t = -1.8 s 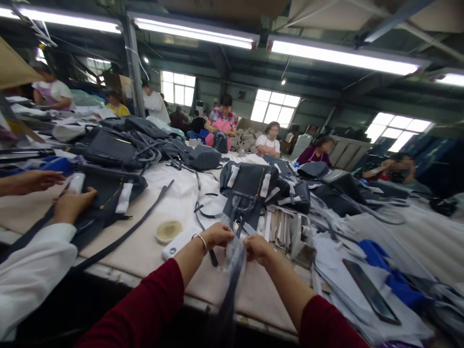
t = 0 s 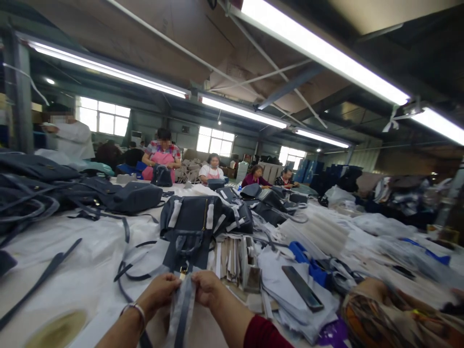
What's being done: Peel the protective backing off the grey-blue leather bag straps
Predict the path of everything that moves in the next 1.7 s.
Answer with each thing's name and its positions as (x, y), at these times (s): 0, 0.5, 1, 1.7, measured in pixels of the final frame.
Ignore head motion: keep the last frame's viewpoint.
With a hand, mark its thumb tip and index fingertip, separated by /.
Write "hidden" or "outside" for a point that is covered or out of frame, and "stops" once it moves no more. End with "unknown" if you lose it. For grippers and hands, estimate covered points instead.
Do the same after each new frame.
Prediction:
translucent white protective strip: (182, 307) (186, 299) (187, 293) (189, 287)
left hand: (187, 283)/(177, 288) (189, 278)/(182, 284) (189, 267)/(182, 275) (191, 255)/(187, 261)
right hand: (187, 279)/(189, 277) (193, 268)/(195, 269) (195, 260)/(195, 262) (199, 243)/(197, 249)

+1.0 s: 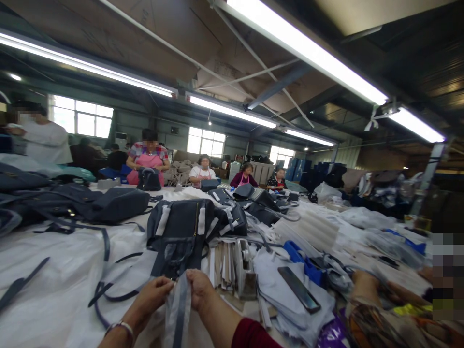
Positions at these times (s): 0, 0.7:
left hand: (179, 280)/(171, 289) (182, 265)/(177, 272)
right hand: (186, 270)/(187, 273) (191, 250)/(188, 258)

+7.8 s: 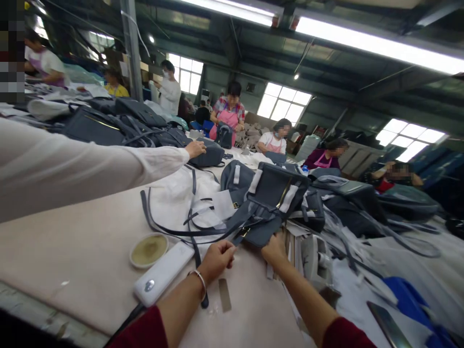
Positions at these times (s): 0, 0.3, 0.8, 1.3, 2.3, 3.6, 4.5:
grey-blue leather bag with long straps: (265, 203) (267, 208) (272, 210) (272, 210) (278, 223) (282, 238) (282, 239)
left hand: (236, 248)/(234, 252) (216, 246)/(219, 231) (246, 245)/(238, 238) (229, 252)/(229, 246) outside outside outside
right hand: (261, 245)/(261, 238) (256, 284)/(253, 271) (262, 292)/(254, 286) (269, 314)/(262, 310) (281, 300)/(275, 313) outside outside

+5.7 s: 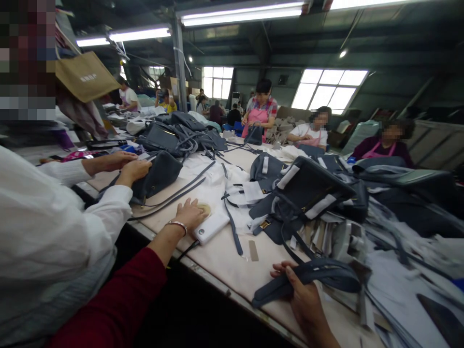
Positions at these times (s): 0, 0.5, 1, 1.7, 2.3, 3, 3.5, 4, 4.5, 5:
translucent white protective strip: hidden hidden hidden hidden hidden hidden hidden (215, 191) (216, 181) (246, 207)
left hand: (207, 214)/(204, 215) (247, 211)/(246, 210) (246, 208)/(247, 212) (212, 202)/(216, 197) (220, 198)/(218, 195) (212, 179)/(209, 179) (214, 185)/(212, 183) (218, 195)/(216, 192) (224, 176)/(223, 178) (259, 246)/(266, 251)
right hand: (287, 267)/(284, 263) (288, 266)/(285, 263) (289, 266)/(285, 263) (288, 267)/(285, 263) (286, 265)/(285, 263) (287, 268)/(286, 263) (287, 266)/(285, 262) (286, 266)/(285, 263) (288, 267)/(285, 264) (282, 250)/(275, 251)

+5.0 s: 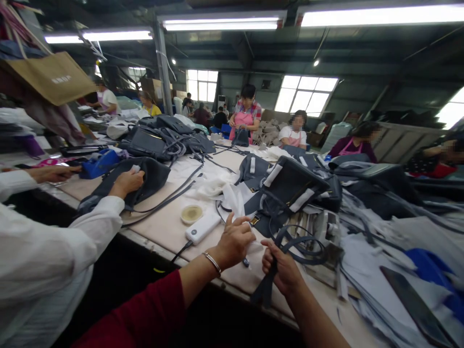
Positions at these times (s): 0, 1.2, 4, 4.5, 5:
translucent white protective strip: (236, 205) (251, 231) (259, 225) (261, 224) (265, 235)
translucent white protective strip: hidden hidden hidden (219, 179) (246, 228)
left hand: (250, 239)/(256, 243) (260, 247)/(259, 258) unknown
right hand: (270, 241)/(264, 243) (268, 256)/(271, 267) (284, 256)/(284, 268) (284, 255)/(283, 265) (284, 262)/(280, 267)

